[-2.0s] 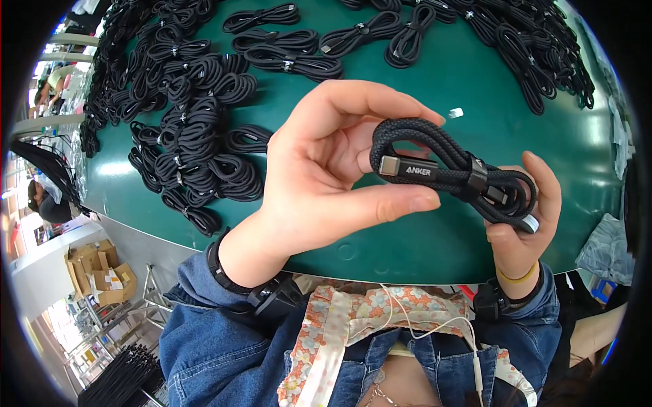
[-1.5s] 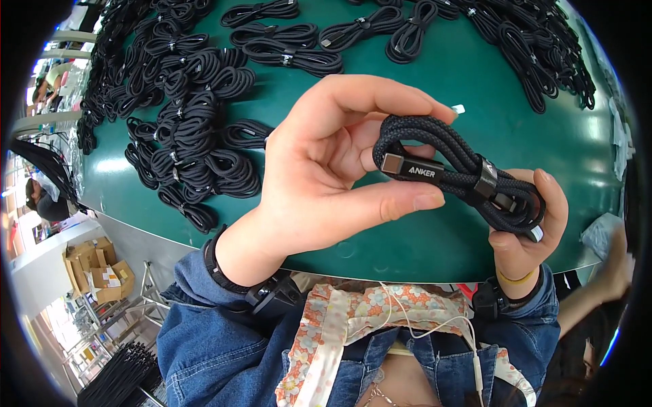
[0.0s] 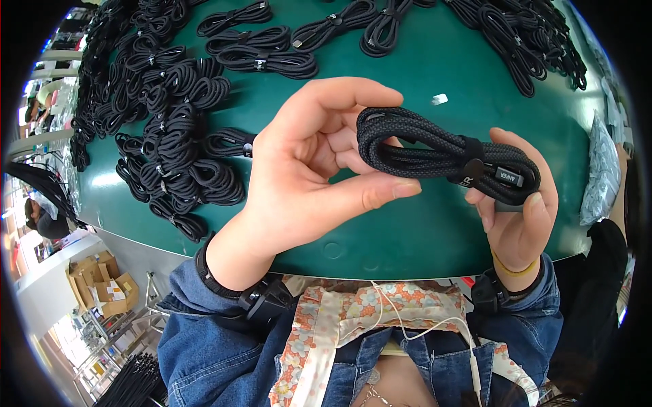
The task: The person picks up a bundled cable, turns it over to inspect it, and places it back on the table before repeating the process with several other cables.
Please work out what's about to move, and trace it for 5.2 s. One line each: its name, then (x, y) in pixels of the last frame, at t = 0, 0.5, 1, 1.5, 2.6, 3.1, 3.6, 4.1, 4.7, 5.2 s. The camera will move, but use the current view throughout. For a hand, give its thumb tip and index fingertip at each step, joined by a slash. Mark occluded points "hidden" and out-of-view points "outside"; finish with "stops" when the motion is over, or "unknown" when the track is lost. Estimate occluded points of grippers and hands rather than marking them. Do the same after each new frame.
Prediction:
bundled black braided cable: (453, 158) (456, 161) (415, 206) hidden hidden hidden hidden hidden hidden hidden
bundled black braided cable: (232, 143) (232, 143) (263, 150) (325, 100) (382, 178) (415, 152) (387, 152) (385, 156) (393, 176) (423, 201)
small grey tool with white tip: hidden (533, 205) (493, 203) (503, 186) (490, 211) (508, 200) (493, 195) (497, 200) (500, 207) (520, 222)
left hand: (405, 194)/(386, 82) (402, 204)/(387, 91) (295, 190)/(305, 110) (314, 135)/(314, 85) (365, 204)/(358, 129) (396, 182)/(393, 100) (372, 180)/(356, 109) (373, 187)/(347, 106) (381, 197)/(362, 139) (398, 229)/(385, 174)
right hand: (547, 192)/(493, 127) (567, 198)/(492, 132) (474, 211)/(451, 155) (523, 147)/(500, 99) (445, 228)/(461, 156) (461, 203)/(491, 133) (446, 195)/(474, 131) (445, 202)/(479, 136) (445, 222)/(472, 153) (463, 238)/(501, 154)

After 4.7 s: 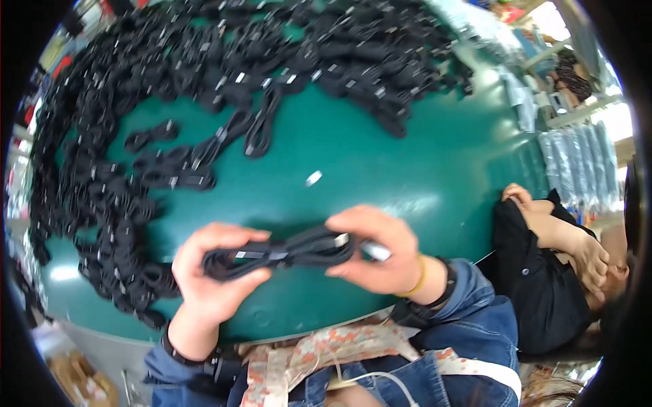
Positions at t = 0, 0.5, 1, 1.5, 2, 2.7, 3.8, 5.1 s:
bundled black braided cable: (279, 254) (295, 271) (299, 264) (347, 119) hidden hidden hidden hidden
bundled black braided cable: (177, 180) (177, 180) (177, 180) (185, 179) (221, 213) (292, 251) (307, 270) (312, 247)
small grey tool with white tip: (374, 250) (383, 261) (372, 261) (383, 232) (382, 233) (375, 255) (377, 265) (346, 276)
left hand: (270, 273)/(242, 240) (284, 294)/(252, 265) (290, 299)/(253, 254) (181, 194)/(178, 166) (224, 222)/(212, 201) (291, 292)/(270, 245) (295, 302)/(262, 256) (283, 299)/(260, 231)
right hand: (333, 276)/(333, 220) (346, 285)/(347, 217) (350, 270)/(356, 197) (378, 210)/(352, 179) (357, 230)/(351, 179) (342, 279)/(343, 215) (342, 283)/(355, 210) (382, 216)/(340, 228)

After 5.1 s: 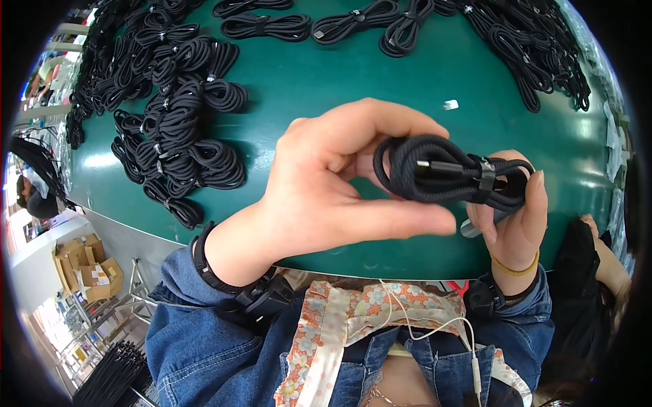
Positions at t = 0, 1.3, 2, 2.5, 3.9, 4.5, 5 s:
small grey tool with white tip: (475, 226) (502, 110) (511, 121) (444, 172) (432, 139) (427, 137) (490, 83)
heap of bundled black cables: (178, 142) (176, 119) (201, 47) (208, 52) (250, 61) (218, 84) (228, 46)
left hand: (432, 227)/(426, 126) (209, 207)/(150, 178) (198, 90)/(175, 51) (89, 70)/(81, 73) (185, 36)/(173, 29) (240, 238)/(215, 191) (233, 156)/(199, 115)
right hand: (540, 176)/(486, 169) (493, 109)/(503, 82) (501, 115)/(515, 89) (448, 164)/(452, 137) (426, 138)/(428, 116) (417, 137)/(422, 116) (471, 84)/(470, 66)

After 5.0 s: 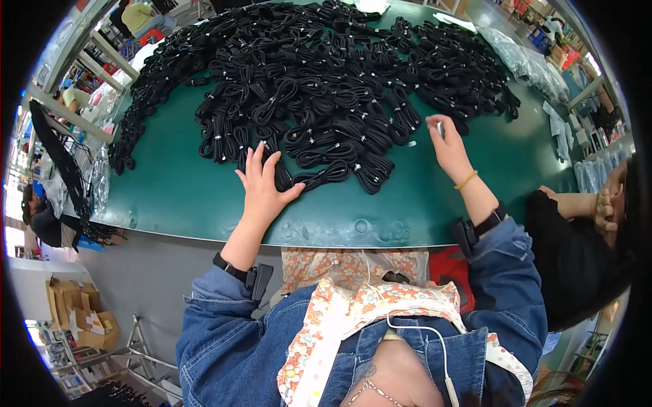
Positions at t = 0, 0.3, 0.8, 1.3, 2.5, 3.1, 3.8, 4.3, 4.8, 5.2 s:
bundled black braided cable: hidden hidden hidden hidden hidden hidden hidden hidden (395, 131) (416, 135)
small grey tool with white tip: (440, 129) (424, 131) (461, 252) hidden (533, 239) (445, 89) (422, 108) (410, 134) (413, 140) (433, 145)
heap of bundled black cables: (306, 117) (312, 118) (311, 114) (311, 114) (311, 114) (311, 114) (316, 113) (320, 108) (327, 99) (317, 104)
left hand: (299, 187)/(281, 157) (312, 197)/(298, 163) (268, 299)/(267, 291) (277, 300)/(273, 293) (263, 314)/(260, 310) (249, 333)/(246, 331) (383, 218)/(393, 199) (376, 188)/(381, 178) (403, 166)/(401, 160) (412, 158)/(414, 147)
right hand: (430, 133)/(429, 123) (417, 131)/(417, 118) (457, 251)/(453, 249) (444, 329)/(447, 327) (520, 239)/(518, 227) (446, 62)/(436, 61) (417, 106)/(420, 96) (395, 141)/(400, 121) (404, 148)/(405, 135) (424, 149)/(424, 138)

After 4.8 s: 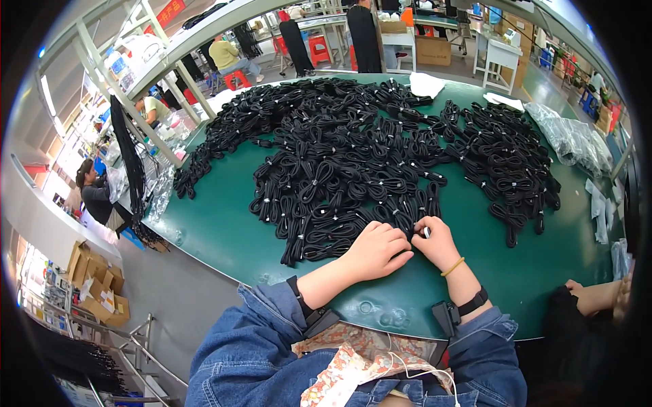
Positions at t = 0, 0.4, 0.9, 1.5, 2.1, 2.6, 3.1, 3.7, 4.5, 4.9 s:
bundled black braided cable: (410, 222) (421, 228) (407, 247) (412, 248) (412, 249) (412, 247) (413, 247) (414, 247) (414, 251) (415, 259)
small grey tool with white tip: (426, 232) (439, 239) (447, 261) (450, 262) (448, 263) (447, 262) (447, 263) (447, 263) (448, 262) (440, 273)
heap of bundled black cables: (346, 188) (333, 191) stops
left hand: (404, 257)/(404, 251) (412, 250)/(413, 240) (408, 251)/(405, 232) stops
right hand: (415, 239)/(419, 227) (430, 242)/(433, 231) (430, 259)/(428, 247) (432, 259)/(432, 240) (433, 258)/(436, 237) (433, 256)/(434, 238) (433, 257)/(434, 239) (434, 257)/(435, 238) (435, 259)/(436, 243) (446, 254)/(438, 258)

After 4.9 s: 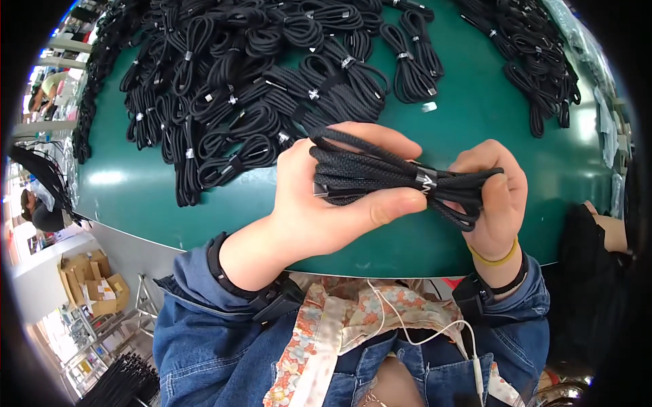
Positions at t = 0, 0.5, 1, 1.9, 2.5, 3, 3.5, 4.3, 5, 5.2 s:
bundled black braided cable: (406, 61) (406, 61) (406, 61) (375, 125) (396, 171) (416, 177) (503, 53) hidden hidden hidden
bundled black braided cable: hidden hidden hidden hidden hidden hidden hidden (423, 152) (425, 166) (420, 173)
small grey tool with white tip: (460, 204) (438, 231) (525, 151) (487, 228) (499, 200) (511, 179) (518, 164) (478, 188) (488, 195) (484, 199)
left hand: (409, 204)/(396, 147) (417, 212)/(407, 155) (400, 162)/(402, 138) (397, 180)/(379, 75) (408, 228)/(390, 99) (413, 223)/(418, 147) (322, 90)/(308, 31) (386, 176)/(399, 166) (328, 166)/(405, 130) (264, 213)/(416, 132)
right hand: (486, 179)/(458, 173) (488, 148)/(452, 183) (558, 100)/(534, 82) (444, 191)/(451, 189) (456, 201)/(464, 164) (493, 161)/(461, 159) (529, 115)/(502, 107) (490, 140)/(465, 114) (524, 159)/(471, 158) (522, 156)/(470, 156)

